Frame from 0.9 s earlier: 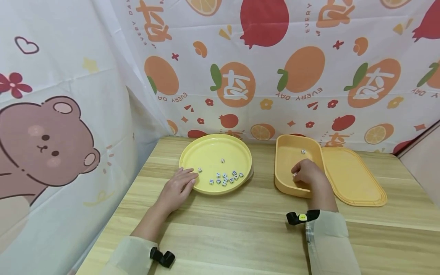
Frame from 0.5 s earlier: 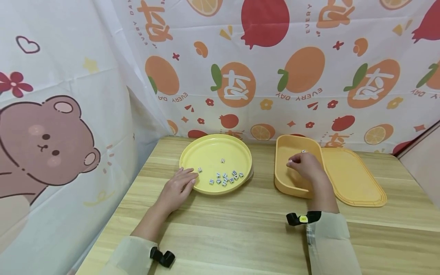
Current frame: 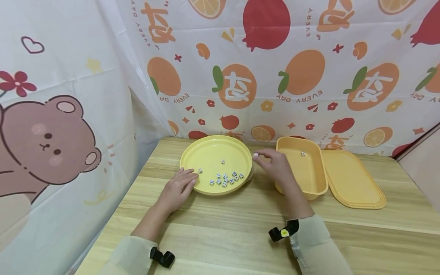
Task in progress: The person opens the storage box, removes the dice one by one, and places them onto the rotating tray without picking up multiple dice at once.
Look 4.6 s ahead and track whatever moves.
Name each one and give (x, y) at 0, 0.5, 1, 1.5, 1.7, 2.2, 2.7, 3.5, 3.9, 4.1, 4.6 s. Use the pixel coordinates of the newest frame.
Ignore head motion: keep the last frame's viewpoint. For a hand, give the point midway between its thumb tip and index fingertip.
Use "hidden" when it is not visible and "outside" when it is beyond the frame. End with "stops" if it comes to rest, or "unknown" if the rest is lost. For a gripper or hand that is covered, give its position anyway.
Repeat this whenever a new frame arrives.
small white die: (256, 156) (242, 166) stops
small white die: (302, 154) (302, 154) (302, 154) (302, 154) hidden hidden hidden hidden (281, 151) (272, 149) (242, 156)
right hand: (243, 156) (228, 167) (229, 168) (259, 150) (278, 147) (284, 162) (283, 160) (279, 168) (268, 153) (260, 151) (230, 158)

